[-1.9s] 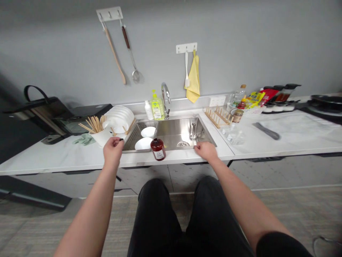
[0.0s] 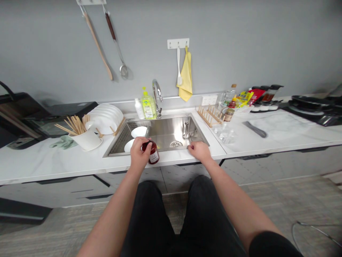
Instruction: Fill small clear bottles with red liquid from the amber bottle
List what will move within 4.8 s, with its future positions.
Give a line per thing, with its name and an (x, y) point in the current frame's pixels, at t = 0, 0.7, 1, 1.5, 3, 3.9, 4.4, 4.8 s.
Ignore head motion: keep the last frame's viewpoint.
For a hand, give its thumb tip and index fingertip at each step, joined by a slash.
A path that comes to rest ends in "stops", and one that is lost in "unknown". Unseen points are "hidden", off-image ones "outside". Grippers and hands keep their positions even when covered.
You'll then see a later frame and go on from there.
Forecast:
amber bottle with white label: (153, 153) (159, 149) (167, 130) (169, 133) (170, 132) (186, 141) (187, 148) (184, 147)
small black bottle cap: (145, 146) (154, 138) (165, 119) (164, 124) (165, 123) (188, 130) (188, 139) (185, 138)
left hand: (151, 142)/(149, 143) (162, 143)/(154, 133) (171, 126)/(165, 117) (168, 123)/(167, 121) (167, 122)/(167, 119) (157, 143)/(156, 139) (157, 143)/(156, 141) (157, 143)/(156, 142)
right hand: (190, 146)/(192, 150) (186, 145)/(188, 148) (172, 132)/(169, 121) (166, 134)/(166, 125) (167, 133)/(165, 123) (182, 142)/(188, 127) (182, 153)/(189, 138) (180, 156)/(184, 144)

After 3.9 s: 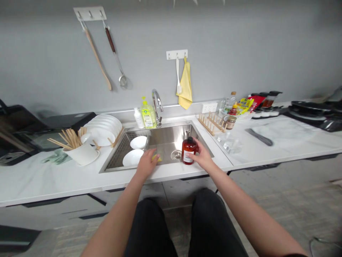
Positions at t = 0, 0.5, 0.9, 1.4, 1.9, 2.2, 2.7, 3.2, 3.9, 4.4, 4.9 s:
amber bottle with white label: (189, 151) (189, 159) (187, 159) (187, 158) (187, 158) (187, 158) (191, 157) (222, 145) stops
small black bottle cap: (190, 140) (190, 149) (187, 148) (188, 148) (188, 148) (188, 148) (192, 146) (226, 135) stops
right hand: (185, 154)/(190, 137) (185, 166)/(191, 149) (183, 169)/(187, 155) (193, 170)/(197, 152) (200, 159)/(198, 156) (201, 164)/(197, 156) (187, 165)/(193, 152) (215, 150)/(226, 146) (188, 156)/(192, 159) (191, 157)/(195, 161) (215, 145)/(231, 145)

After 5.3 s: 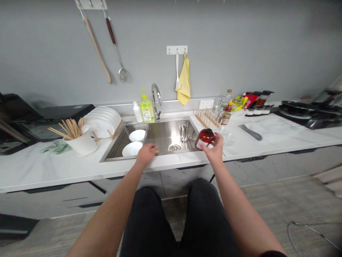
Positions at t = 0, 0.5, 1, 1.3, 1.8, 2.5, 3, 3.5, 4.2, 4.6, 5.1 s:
amber bottle with white label: (205, 140) (180, 152) (180, 152) (180, 152) (180, 152) (181, 151) (179, 152) stops
small black bottle cap: (209, 132) (179, 143) (179, 143) (179, 143) (176, 144) (176, 142) (177, 142) (170, 136) (90, 154) (88, 156) (87, 158)
left hand: (156, 147)/(155, 148) (156, 147)/(155, 148) (180, 142)/(185, 138) (181, 143)/(182, 141) (181, 142)/(179, 141) (182, 143)/(178, 141) (181, 142)/(181, 139) (174, 136)/(172, 135) (96, 153)/(90, 155) (91, 157)/(87, 157) (94, 158)/(87, 157)
right hand: (200, 143)/(211, 136) (177, 160)/(179, 144) (176, 162)/(174, 147) (175, 162)/(174, 149) (175, 162)/(173, 146) (175, 162)/(173, 145) (175, 162)/(174, 147) stops

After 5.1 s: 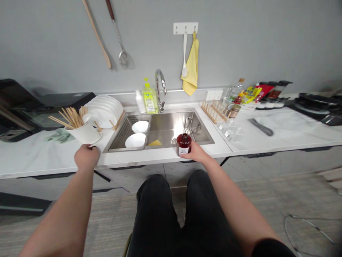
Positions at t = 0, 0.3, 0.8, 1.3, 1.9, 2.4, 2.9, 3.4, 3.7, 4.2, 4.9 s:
small clear square bottle: (237, 136) (237, 136) (237, 136) (237, 136) (237, 136) (235, 133) (223, 143) (201, 163) (195, 175) (194, 178) (191, 185)
white pump cap with tube: hidden hidden hidden hidden hidden hidden hidden (196, 152) (187, 163) (188, 166) (185, 171)
left hand: (98, 148)/(91, 146) (98, 148)/(91, 146) (140, 143)/(137, 136) (182, 155)/(179, 138) (182, 156)/(179, 139) (183, 156)/(179, 138) (169, 140)/(171, 133) (187, 155)/(187, 149) (195, 168)/(197, 160) (194, 173)/(193, 168) (191, 178)/(188, 167)
right hand: (180, 156)/(180, 140) (180, 157)/(180, 142) (179, 158)/(179, 142) (179, 158)/(180, 138) (225, 139)/(232, 139) (227, 135)/(244, 132) unknown

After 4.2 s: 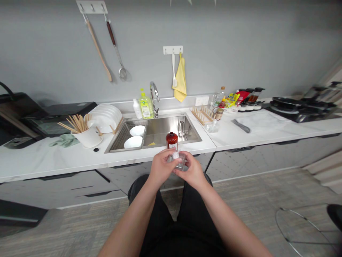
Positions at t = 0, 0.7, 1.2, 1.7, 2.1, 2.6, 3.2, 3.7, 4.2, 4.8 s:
small clear square bottle: (180, 163) (177, 167) (177, 166) (178, 168) (181, 168) (181, 168) (181, 168) (177, 168) stops
white pump cap with tube: (175, 155) (173, 158) (174, 159) (172, 161) hidden hidden hidden (167, 156) (166, 154) (168, 158)
left hand: (180, 159)/(179, 156) (177, 161)/(176, 155) (169, 163)/(169, 148) (177, 166)/(180, 160) (178, 167)/(180, 160) (177, 165)/(179, 162) (176, 164)/(177, 158) (173, 158)/(172, 153) (174, 156)/(171, 158) (174, 160)/(172, 159)
right hand: (172, 170)/(178, 154) (171, 173)/(176, 157) (172, 174)/(177, 157) (171, 177)/(176, 159) (172, 177)/(175, 159) (174, 176)/(175, 160) (173, 177)/(176, 160) stops

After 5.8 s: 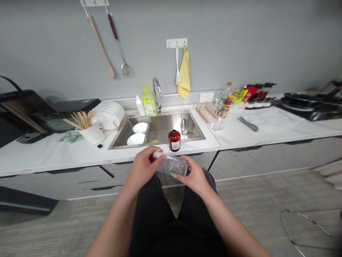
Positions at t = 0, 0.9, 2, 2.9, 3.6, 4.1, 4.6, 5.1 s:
small clear square bottle: (177, 167) (173, 161) (174, 161) (175, 162) (175, 163) (179, 168) (171, 168) (148, 147)
white pump cap with tube: (158, 154) (98, 149) hidden (101, 152) hidden hidden hidden hidden
left hand: (165, 155)/(161, 154) (103, 149)/(97, 152) unknown
right hand: (175, 175)/(179, 159) (171, 167)/(175, 154) (171, 168)/(175, 155) (172, 169)/(176, 156) (173, 170)/(177, 157) (177, 177)/(180, 160) (177, 171)/(177, 155) (170, 147)/(179, 129)

